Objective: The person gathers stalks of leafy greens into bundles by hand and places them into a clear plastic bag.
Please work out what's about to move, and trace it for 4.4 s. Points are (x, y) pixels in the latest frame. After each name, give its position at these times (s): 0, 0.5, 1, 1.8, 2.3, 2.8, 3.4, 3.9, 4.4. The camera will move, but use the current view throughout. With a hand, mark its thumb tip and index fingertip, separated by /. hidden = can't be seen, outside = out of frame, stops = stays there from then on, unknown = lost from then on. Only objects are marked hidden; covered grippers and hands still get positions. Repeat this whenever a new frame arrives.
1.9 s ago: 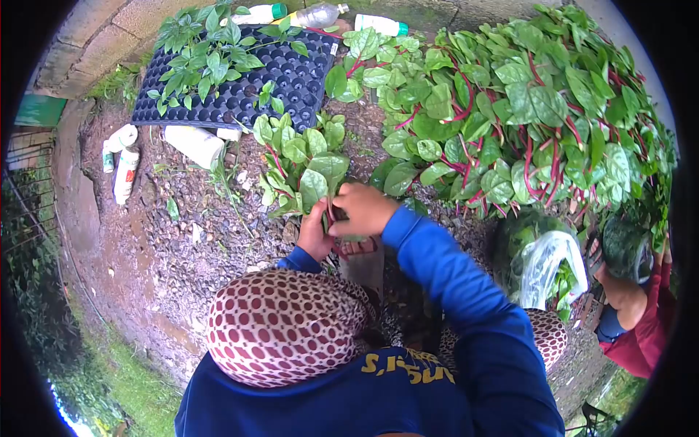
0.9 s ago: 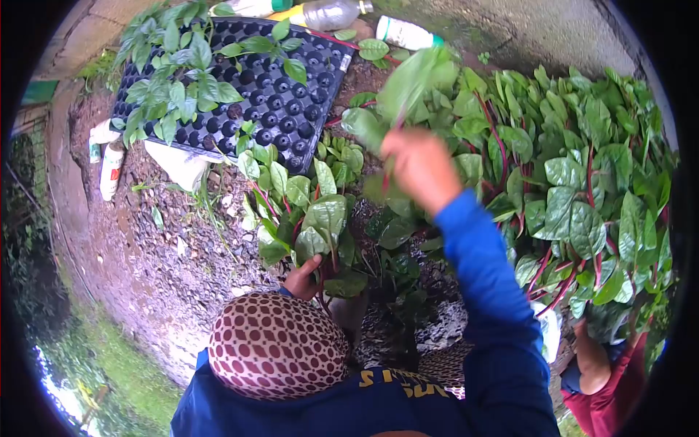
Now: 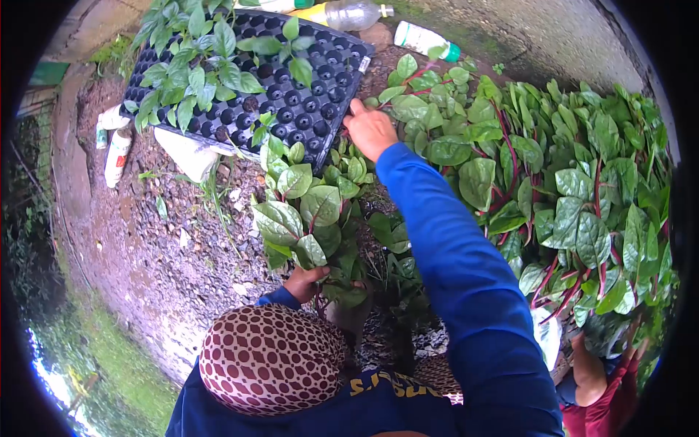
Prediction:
bundle of red-stemmed leafy greens: (307, 216) (310, 222) (326, 223) (354, 211) (348, 210) (347, 207) stops
left hand: (325, 270)/(331, 256) (334, 256)/(350, 252) (350, 264)/(350, 249) (366, 258)/(368, 239) (374, 250)/(371, 242) (375, 250)/(372, 241) (379, 250)/(377, 242) (378, 252)/(375, 249) (378, 250)/(376, 240)
right hand: (350, 126)/(353, 125) (366, 247)/(369, 249) (482, 258)/(487, 263) (482, 240)/(483, 253) (472, 208)/(483, 208) (466, 192)/(480, 198) (516, 235)/(529, 236) (513, 217)/(527, 204) (445, 269)/(450, 252)

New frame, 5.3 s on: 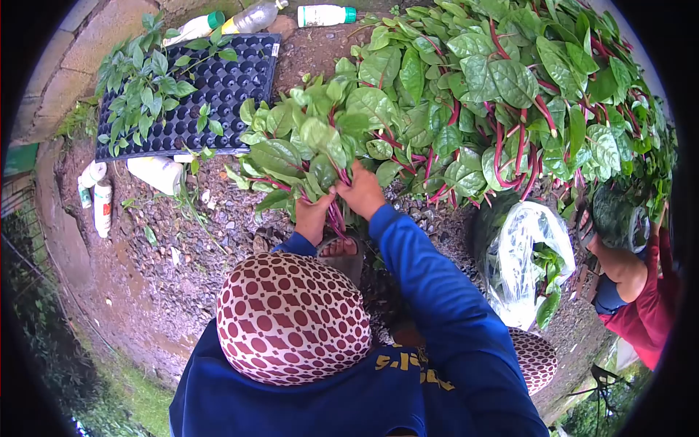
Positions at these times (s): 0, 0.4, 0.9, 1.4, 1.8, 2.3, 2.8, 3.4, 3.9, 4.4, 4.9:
bundle of red-stemmed leafy greens: (300, 156) (294, 138) hidden (600, 286) (539, 252) (526, 234) (531, 239) (539, 277) stops
bundle of red-stemmed leafy greens: hidden hidden hidden hidden hidden hidden hidden hidden (377, 113) (337, 143) (299, 70)
clear plastic bag: (522, 257) (522, 257) (522, 257) (512, 267) (535, 269) (552, 262) (542, 260) (527, 252) stops
left hand: (332, 192)/(328, 182) (353, 219)/(351, 199) unknown
right hand: (333, 187)/(347, 164) (324, 201)/(345, 166) unknown

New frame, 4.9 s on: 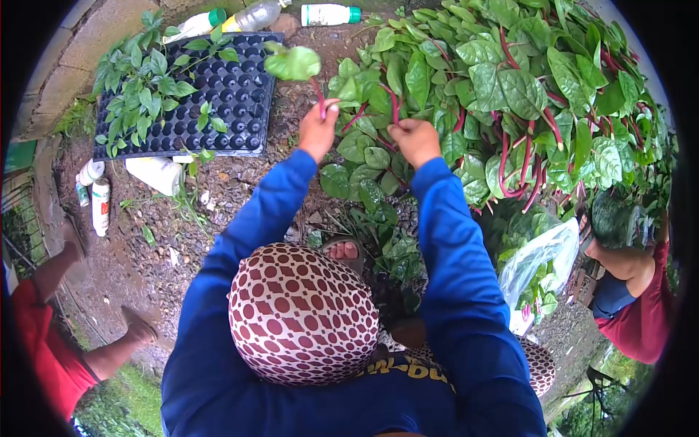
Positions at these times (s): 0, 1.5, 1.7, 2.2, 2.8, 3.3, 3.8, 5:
bundle of red-stemmed leafy greens: (300, 71) (286, 173) (294, 182) (275, 183) (294, 174) (295, 168) (303, 158) (303, 159)
left hand: (336, 109)/(333, 101) (296, 201)/(298, 209) (310, 208)/(313, 206) (311, 202)/(312, 205) (326, 190)/(331, 191) (328, 189)/(331, 193) (325, 181)/(331, 183) (333, 187)/(339, 187)
right hand: (390, 129)/(396, 131) (395, 169)/(396, 167) (379, 174)/(384, 172) (364, 205)/(376, 200) (398, 174)/(404, 174) (379, 174)/(389, 174) (341, 206)/(339, 194) (364, 182)/(371, 184)

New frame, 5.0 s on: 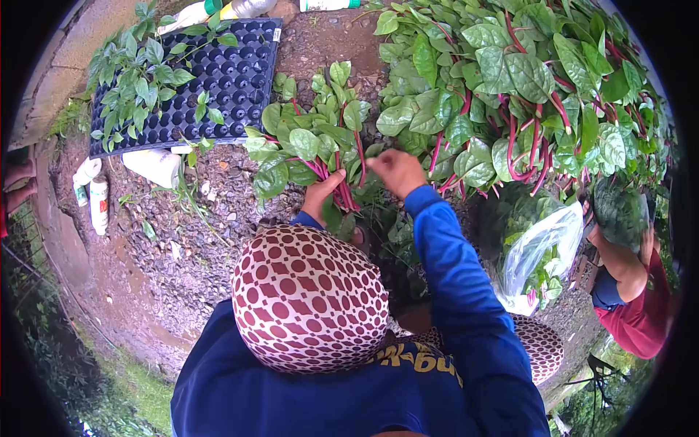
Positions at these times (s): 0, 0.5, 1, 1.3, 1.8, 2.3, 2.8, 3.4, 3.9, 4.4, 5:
bundle of red-stemmed leafy greens: (306, 144) (313, 140) (305, 144) (297, 150) (310, 142) (305, 136) (317, 132) (306, 139) (312, 138) (309, 140) (290, 159)
left hand: (338, 171)/(344, 172) (345, 159)/(339, 149) (334, 162)/(330, 155) (324, 168)/(319, 163) (345, 158)/(348, 154) (344, 164)/(342, 156) (351, 165)/(354, 160) (335, 163)/(336, 154) (344, 163)/(339, 153) (344, 167)/(341, 157) (320, 188)/(315, 179)
right hand: (370, 166)/(377, 168) (419, 161)/(421, 160) (450, 112)/(469, 119) (456, 98)/(472, 104) (392, 152)/(394, 138) (388, 52)/(388, 71) (355, 172)/(371, 162) (429, 66)/(432, 44) (437, 130)/(473, 132) (449, 124)/(460, 111) (389, 154)/(391, 142)

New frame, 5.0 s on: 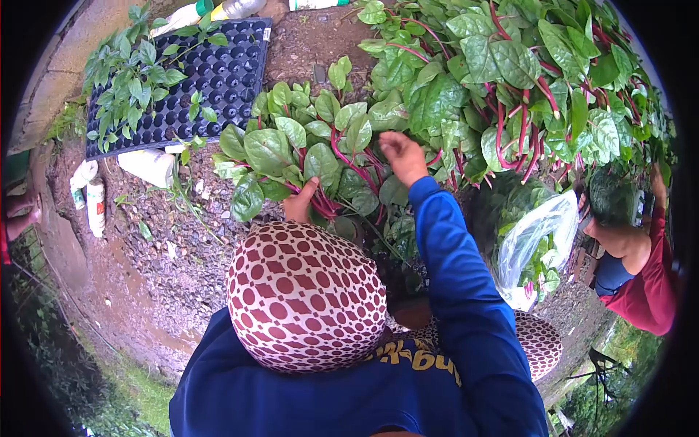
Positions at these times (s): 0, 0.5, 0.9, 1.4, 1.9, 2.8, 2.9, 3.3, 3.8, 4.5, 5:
bundle of red-stemmed leafy greens: (282, 155) (284, 159) (282, 158) (290, 154) (294, 153) (309, 94) (337, 43) (651, 332) (566, 239) (528, 233) (548, 258)
clear plastic bag: (530, 235) (530, 235) (530, 235) (530, 235) (530, 235) (530, 235) (530, 235) (530, 235) (516, 268) (539, 252) (517, 244)
left hand: (311, 183)/(306, 175) (325, 194)/(309, 172) (322, 189)/(301, 169) (322, 183)/(314, 174) (337, 191)/(321, 170) (316, 152)/(345, 150) (360, 179)/(389, 137) (638, 296)/(643, 280) (582, 197)/(577, 187) (579, 225)/(577, 225) (642, 269)/(645, 234)
right hand: (379, 148)/(381, 135) (381, 169)/(384, 157) (377, 152)/(386, 145) (337, 195)/(332, 180) (373, 177)/(391, 163) (346, 184)/(377, 134) (390, 171)/(444, 113) (646, 312)/(655, 291) (554, 272)/(576, 252) (540, 239)/(547, 237) (574, 257)/(579, 249)

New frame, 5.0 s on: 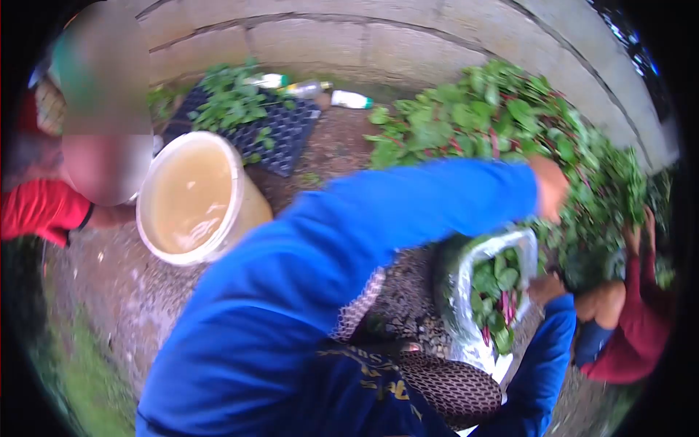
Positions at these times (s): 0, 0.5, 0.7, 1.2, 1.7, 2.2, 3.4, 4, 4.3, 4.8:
bundle of red-stemmed leafy greens: hidden hidden hidden (445, 113) (353, 154) (325, 189) (321, 197) (283, 189) (294, 200) (306, 202)
left hand: (551, 222)/(545, 200) (405, 107)/(408, 106) (399, 137)/(400, 137) (391, 168)/(393, 166) (363, 173)/(363, 168) (320, 198)/(317, 194) (331, 220)/(332, 221) (292, 213)/(292, 207) (303, 222)/(302, 219) (310, 224)/(310, 221)
right hand: (526, 293)/(531, 287) (504, 66)/(503, 65) (429, 133)/(446, 95) (462, 151)/(468, 106) (364, 204)/(370, 177) (427, 103)/(447, 111) (354, 224)/(356, 227) (332, 233)/(340, 233) (338, 221)/(342, 224) (335, 250)/(345, 249)

